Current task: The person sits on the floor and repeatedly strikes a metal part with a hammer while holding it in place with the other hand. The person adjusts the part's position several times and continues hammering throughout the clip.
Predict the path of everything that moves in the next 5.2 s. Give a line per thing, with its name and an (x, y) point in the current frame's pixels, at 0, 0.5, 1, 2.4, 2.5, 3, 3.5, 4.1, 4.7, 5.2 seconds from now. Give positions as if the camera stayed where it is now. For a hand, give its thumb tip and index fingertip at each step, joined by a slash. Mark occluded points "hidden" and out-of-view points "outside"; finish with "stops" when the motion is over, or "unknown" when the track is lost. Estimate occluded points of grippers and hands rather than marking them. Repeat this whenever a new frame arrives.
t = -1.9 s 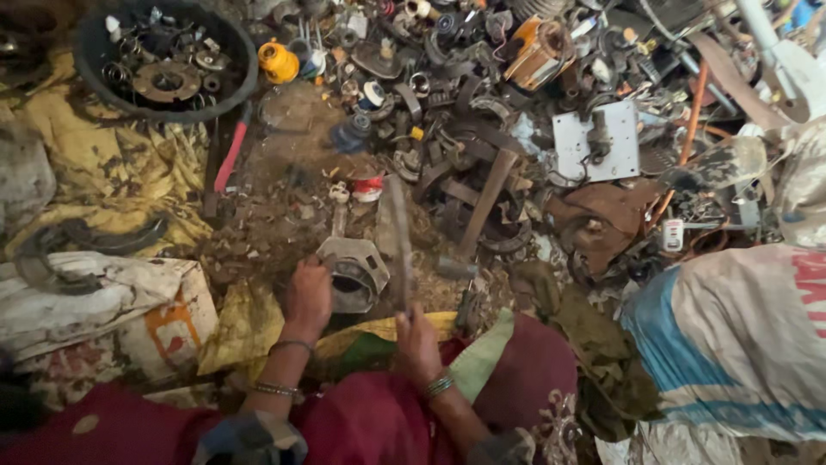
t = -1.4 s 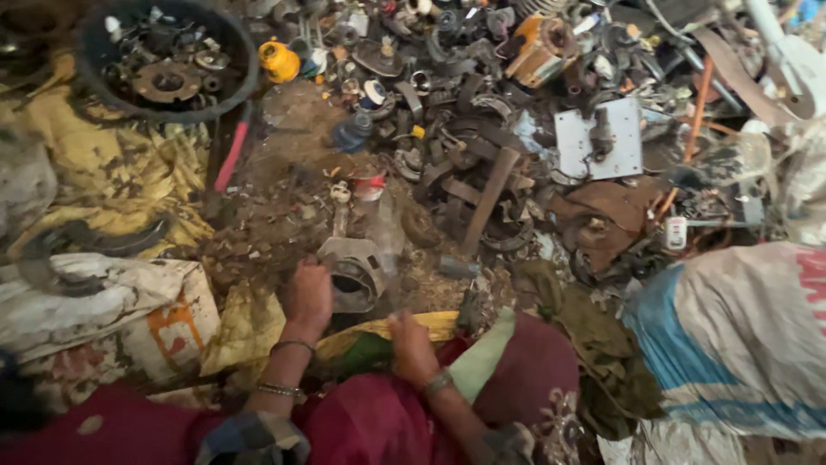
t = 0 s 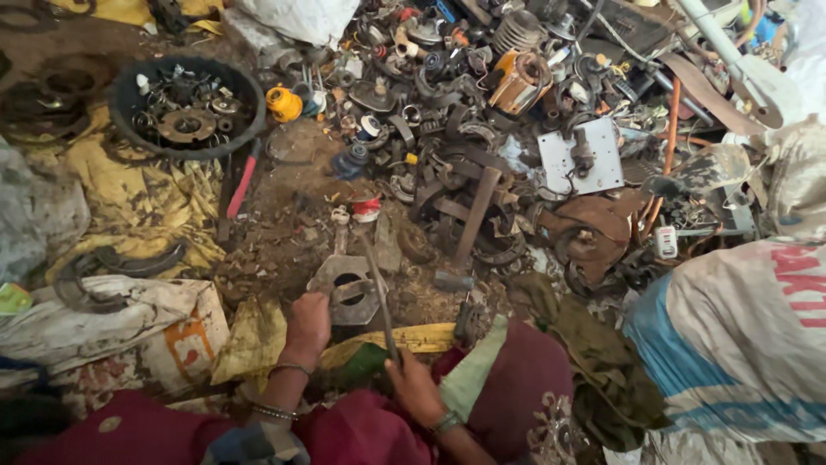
curved machete-like blade: (381, 300) (394, 301) (387, 300) (546, 246) (538, 285) (543, 249) (460, 214) (475, 221) (522, 215) (454, 215)
left hand: (323, 298)/(325, 306) (319, 297)/(319, 305) (320, 303)/(320, 309) (315, 276)/(313, 287) (315, 278)/(314, 286) (313, 283)/(313, 282) (312, 284)/(312, 287) (317, 278)/(315, 282) (316, 281)/(316, 288) (313, 286)/(314, 284)
right hand: (384, 355)/(393, 343) (393, 359)/(400, 350) (389, 354)/(396, 346) (445, 306)/(441, 297) (426, 311)/(425, 306) (436, 306)/(434, 300) (425, 303)/(421, 302) (431, 305)/(424, 301) (448, 301)/(440, 296) (429, 306)/(428, 305)

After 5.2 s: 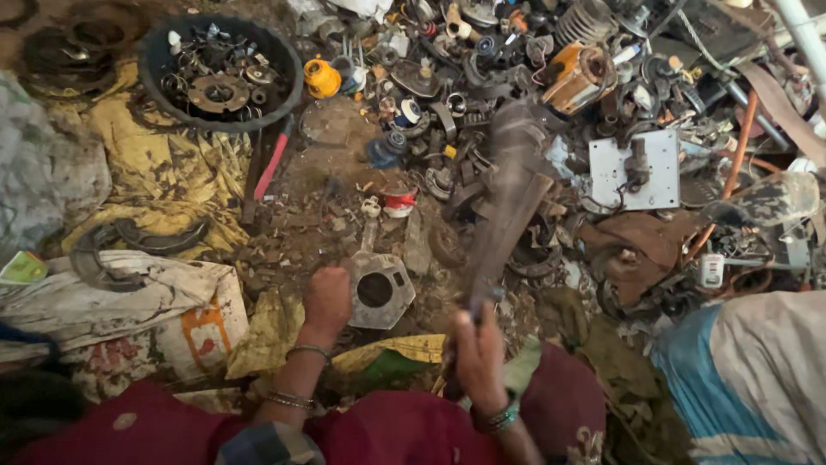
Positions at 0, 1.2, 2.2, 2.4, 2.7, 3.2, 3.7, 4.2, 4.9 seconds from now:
curved machete-like blade: (501, 226) (443, 283) (446, 278) (415, 276) (399, 283) (399, 279) (434, 267) (418, 271) (434, 281)
left hand: (338, 282)/(340, 281) (326, 280)/(327, 276) (345, 292)/(346, 291) (349, 286)/(355, 281) (348, 289)/(346, 290) (353, 285)/(355, 288) (355, 284)/(355, 282) (356, 294)/(357, 284) (363, 310)/(367, 299)
right hand: (464, 323)/(461, 320) (442, 347)/(449, 341) (430, 343)/(438, 340) (420, 347)/(429, 339) (413, 355)/(420, 346) (413, 345)/(422, 337) (424, 338)/(434, 336) (422, 338)/(434, 329) (433, 354)/(437, 346)

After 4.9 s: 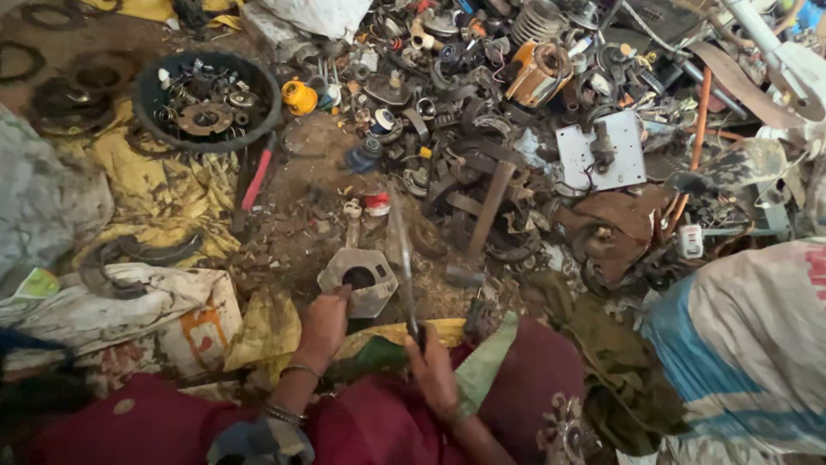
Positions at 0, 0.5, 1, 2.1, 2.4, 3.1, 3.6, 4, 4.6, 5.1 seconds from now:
curved machete-like blade: (405, 271) (431, 280) (437, 260) (429, 274) (460, 274) (408, 288) (424, 292) (420, 292) (415, 288) (453, 293)
curved metal brake shoe: (346, 292) (369, 292) (366, 288) (366, 286) (369, 289) (365, 291) (362, 295) (367, 287) (373, 300) (369, 302)
left hand: (342, 305)/(347, 294) (343, 304)/(347, 295) (350, 299)/(349, 296) (345, 300)/(342, 306) (350, 295)/(343, 310) (343, 301)/(341, 303) (359, 316)/(339, 297) (351, 274)/(346, 285) (361, 282)/(357, 298) (354, 280)/(348, 304)
right hand: (408, 339)/(413, 333) (422, 368)/(425, 356) (427, 351)/(429, 348) (421, 353)/(426, 357) (427, 353)/(430, 353) (413, 351)/(420, 353) (415, 346)/(419, 351) (411, 351)/(413, 354) (411, 362)/(416, 359) (425, 378)/(427, 371)

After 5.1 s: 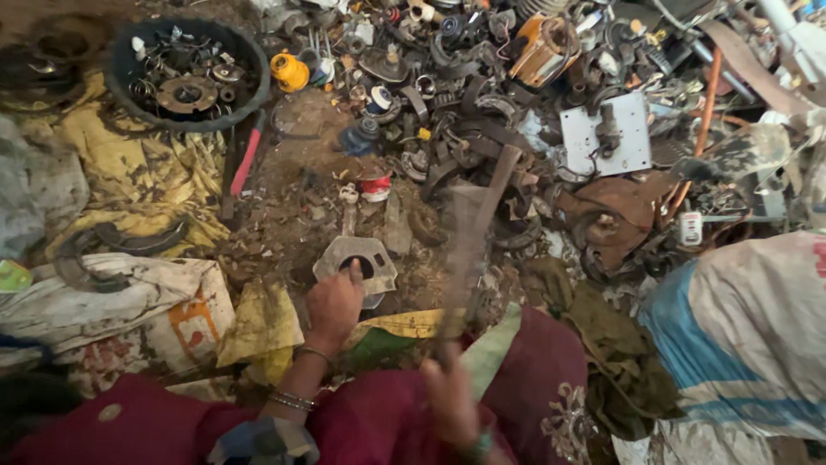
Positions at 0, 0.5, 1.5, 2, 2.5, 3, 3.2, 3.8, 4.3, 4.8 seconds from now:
curved machete-like blade: (460, 278) (479, 278) (514, 289) (530, 273) (528, 275) (517, 262) (406, 287) (422, 305) (407, 281) (409, 287)
curved metal brake shoe: (372, 285) (371, 278) (368, 276) (372, 277) (373, 284) (375, 284) (374, 287) (370, 283) (355, 266) (360, 262)
left hand: (357, 264)/(350, 287) (349, 260)/(344, 284) (341, 257)/(338, 288) (346, 257)/(341, 290) (354, 261)/(344, 286) (358, 262)/(343, 289) (361, 263)/(343, 289) (350, 258)/(338, 293) (367, 265)/(347, 260) (361, 267)/(352, 254)
right hand: (429, 363)/(431, 356) (445, 376)/(448, 363) (451, 370)/(447, 360) (460, 366)/(457, 358) (463, 359)/(458, 353) (467, 368)/(460, 358) (414, 364)/(420, 354) (416, 361)/(421, 361) (412, 347)/(415, 349) (409, 349)/(415, 357)

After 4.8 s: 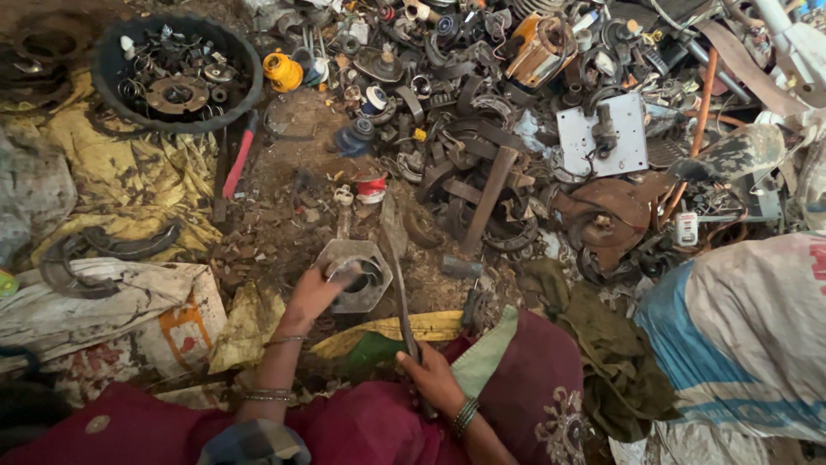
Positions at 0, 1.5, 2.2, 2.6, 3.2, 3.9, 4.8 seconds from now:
curved machete-like blade: (400, 292) (560, 271) (459, 255) (506, 240) (588, 267) (392, 270) (474, 224)
curved metal brake shoe: (351, 267) (363, 276) (365, 276) (366, 275) (365, 277) (357, 281) (368, 283)
left hand: (351, 272)/(343, 259) (339, 287)/(342, 286) (338, 292)/(339, 289) (338, 290)/(338, 291) (337, 292)/(337, 291) (332, 289)/(334, 292) (343, 296)/(344, 296)
right hand: (401, 354)/(408, 362) (458, 348)/(452, 339) (426, 341)/(433, 331) (451, 334)/(451, 329) (451, 327)/(452, 320) (402, 350)/(408, 330) (441, 326)/(445, 321)

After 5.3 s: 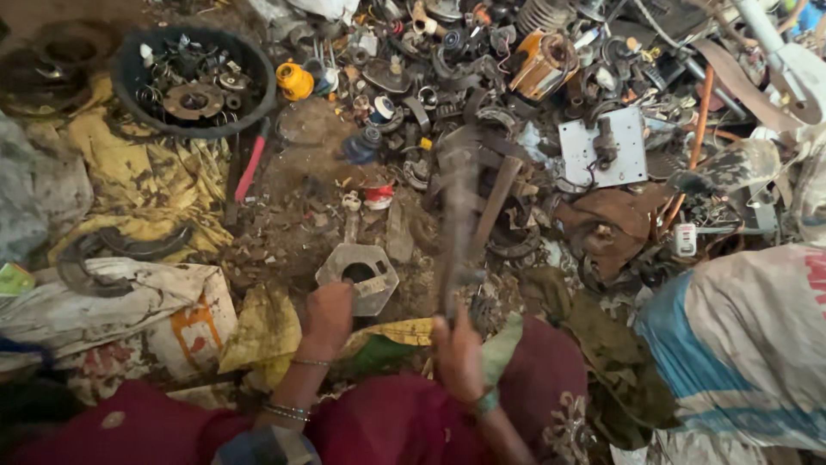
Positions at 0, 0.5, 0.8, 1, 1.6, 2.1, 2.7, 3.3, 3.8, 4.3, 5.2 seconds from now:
curved machete-like blade: (454, 235) (433, 241) (428, 253) (392, 273) (397, 272) (401, 268) (402, 269) (419, 241) (424, 242) (395, 255) (417, 230)
curved metal brake shoe: (369, 287) (366, 284) (365, 286) (357, 280) (346, 283) (345, 278) (358, 256) (381, 274) stops
left hand: (347, 297)/(347, 298) (342, 293)/(341, 299) (338, 295)/(339, 297) (331, 294)/(331, 297) (340, 285)/(327, 284) (328, 293)/(319, 288) (356, 279)/(346, 253) (368, 297)/(373, 289) (361, 298)/(363, 303) (366, 292)/(371, 288) (356, 296)/(364, 288)
right hand: (442, 330)/(449, 323) (430, 329)/(434, 328) (414, 324)/(422, 321) (404, 336)/(412, 335) (398, 332)/(404, 340) (396, 329)/(404, 331) (397, 329)/(407, 332) (415, 314)/(421, 315) (415, 317)/(425, 317) (403, 316)/(413, 317) (412, 307)/(420, 310)

